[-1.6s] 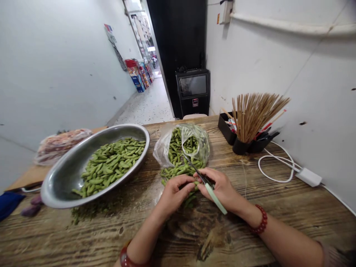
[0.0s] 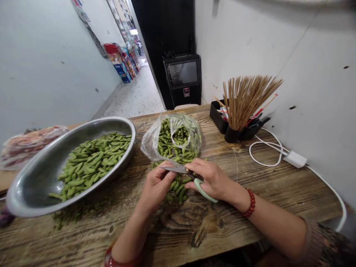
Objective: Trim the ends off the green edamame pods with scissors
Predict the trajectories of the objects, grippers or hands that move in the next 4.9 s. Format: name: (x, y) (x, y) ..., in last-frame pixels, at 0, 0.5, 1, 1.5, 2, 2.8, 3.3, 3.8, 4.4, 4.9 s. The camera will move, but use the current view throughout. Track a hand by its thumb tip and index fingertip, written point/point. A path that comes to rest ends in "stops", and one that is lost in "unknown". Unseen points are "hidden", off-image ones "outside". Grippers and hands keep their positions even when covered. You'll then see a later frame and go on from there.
scissors with pale green handles: (191, 175) (193, 171) (193, 172) (193, 173) (192, 173) (197, 166) (196, 167) (198, 166) (195, 173) (194, 176)
handful of green edamame pods: (168, 173) (167, 166) (162, 165) (169, 166) (158, 162) hidden hidden hidden hidden hidden
handful of green edamame pods: hidden hidden hidden hidden hidden hidden (169, 183) (178, 174) (172, 169) (170, 173)
left hand: (178, 170)/(180, 174) (172, 167)/(172, 168) (164, 162)/(163, 162) (172, 165)/(171, 165) (158, 160)/(157, 160) (145, 166)/(148, 163) (172, 187)/(172, 189) (179, 177)/(178, 171) (176, 170)/(177, 169) (180, 174)/(181, 171)
right hand: (187, 187)/(183, 170) (188, 183)/(184, 168) (185, 189)/(184, 167) (184, 187)/(184, 168) (184, 185)/(184, 169) (189, 177)/(189, 162) (189, 178)/(189, 162) (189, 175)/(189, 161) (190, 189)/(185, 167) (188, 192)/(185, 172)

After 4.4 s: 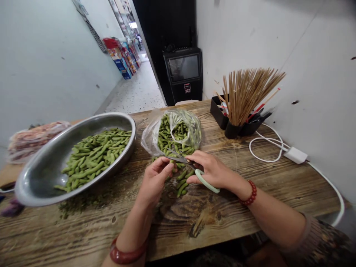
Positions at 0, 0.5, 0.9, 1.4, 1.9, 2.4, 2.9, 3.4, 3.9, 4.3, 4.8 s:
scissors with pale green handles: (194, 168) (193, 170) (195, 166) (192, 166) (190, 169) (191, 170) (193, 168) (196, 160) (195, 161) (196, 163) (192, 170)
handful of green edamame pods: (171, 163) (169, 167) (173, 164) (165, 161) (166, 167) (167, 168) (170, 163) (173, 168) (180, 174) (171, 167) (168, 167)
left hand: (175, 165)/(176, 163) (179, 168)/(180, 165) (176, 168)/(177, 166) (169, 163)/(165, 159) (176, 167)/(173, 163) (177, 168)/(174, 166) (175, 166)/(174, 163) (177, 168)/(179, 166) (183, 176)/(183, 177) (180, 169)/(177, 168) (177, 169)/(178, 165)
right hand: (188, 183)/(184, 162) (187, 186)/(183, 167) (187, 178)/(186, 165) (186, 182)/(183, 162) (187, 184)/(182, 164) (187, 185)/(181, 166) (189, 179)/(184, 164) (189, 170)/(188, 157) (189, 172)/(187, 158) (189, 174)/(186, 159) (188, 188)/(183, 164)

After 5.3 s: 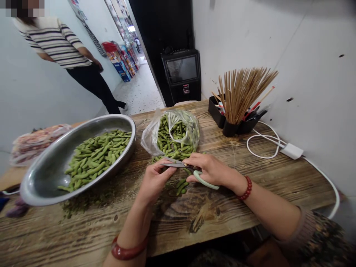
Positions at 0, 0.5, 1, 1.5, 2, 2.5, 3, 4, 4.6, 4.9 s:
scissors with pale green handles: (191, 168) (192, 163) (189, 168) (189, 165) (189, 167) (190, 164) (193, 156) (190, 165) (188, 168) (188, 168)
handful of green edamame pods: (167, 167) (163, 161) (159, 162) (166, 162) (168, 164) (169, 161) (180, 171) (165, 163) stops
left hand: (177, 168)/(178, 166) (167, 160)/(162, 161) (163, 161)/(159, 160) (172, 161)/(172, 160) (177, 164)/(178, 165) (173, 162)/(174, 162) (186, 172)/(189, 173) (173, 162)/(173, 161) stops
right hand: (187, 182)/(182, 165) (186, 174)/(184, 162) (186, 181)/(181, 164) (188, 175)/(183, 162) (186, 182)/(181, 162) (187, 174)/(184, 161) (187, 166)/(186, 153) (186, 180)/(181, 160) (184, 183)/(180, 162) (184, 182)/(180, 163)

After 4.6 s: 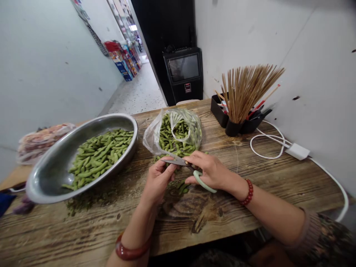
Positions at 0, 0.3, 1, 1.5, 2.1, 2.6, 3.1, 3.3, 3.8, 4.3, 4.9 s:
scissors with pale green handles: (190, 168) (191, 168) (194, 161) (190, 166) (191, 166) (196, 160) (196, 161) (195, 161) (192, 168) (191, 170) (194, 164)
handful of green edamame pods: (168, 165) (168, 165) (169, 161) (160, 161) (167, 163) (157, 167) (176, 181) (177, 179) (164, 165) (166, 167) (161, 162)
left hand: (177, 164)/(177, 161) (177, 164)/(177, 162) (173, 162)/(171, 160) (167, 159)/(164, 160) (174, 162)/(169, 163) (157, 156)/(159, 159) (183, 183)/(184, 182) (183, 180)/(183, 181) (175, 164)/(171, 163) (177, 168)/(175, 164) (170, 161)/(165, 161)
right hand: (186, 183)/(182, 162) (187, 183)/(183, 163) (186, 174)/(186, 157) (185, 184)/(182, 161) (184, 180)/(183, 163) (187, 171)/(187, 156) (187, 170)/(187, 155) (187, 171)/(187, 156) (186, 184)/(183, 163) (186, 186)/(183, 166) (187, 177)/(185, 161)

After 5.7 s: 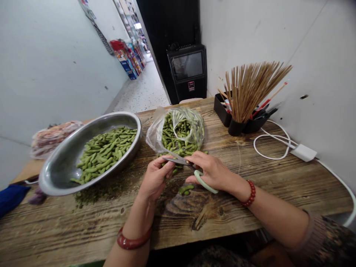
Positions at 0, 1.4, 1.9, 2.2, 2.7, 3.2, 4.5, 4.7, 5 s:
scissors with pale green handles: (191, 167) (197, 161) (197, 160) (197, 160) (195, 164) (192, 168) (191, 164) stops
handful of green edamame pods: (166, 163) (168, 162) (178, 179) (182, 180) (167, 162) (167, 164) (162, 164) stops
left hand: (176, 161)/(175, 159) (172, 162)/(172, 160) (189, 185)/(187, 186) (188, 184)/(187, 185) (176, 162)/(176, 160) (178, 164)/(178, 164) (170, 159)/(166, 158) (171, 159)/(167, 158) (173, 160)/(169, 158)
right hand: (188, 182)/(183, 162) (190, 173)/(188, 159) (190, 170)/(188, 156) (190, 170)/(188, 155) (188, 179)/(185, 161) (187, 185)/(182, 162) (187, 180)/(184, 158) stops

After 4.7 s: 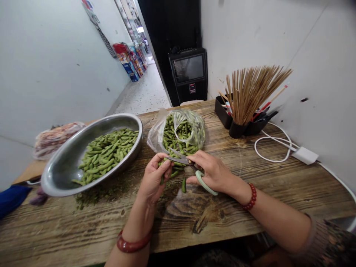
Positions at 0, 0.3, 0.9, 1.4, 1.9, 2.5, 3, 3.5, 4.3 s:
scissors with pale green handles: (192, 166) (193, 166) (193, 168) (192, 167) (193, 168) (192, 168) (195, 167) (193, 169) (198, 170)
left hand: (172, 161)/(168, 159) (174, 162)/(170, 160) (169, 160)/(166, 159) (169, 161)/(167, 159) (173, 161)/(170, 163) (170, 161)/(168, 160) (176, 161)/(175, 161) (176, 163)/(174, 161) (176, 163)/(174, 166)
right hand: (188, 183)/(185, 160) (187, 182)/(185, 161) (189, 180)/(187, 167) (188, 184)/(185, 163) (188, 180)/(187, 168) (187, 186)/(185, 163) (187, 180)/(188, 166) (188, 185)/(186, 166) (191, 185)/(188, 172)

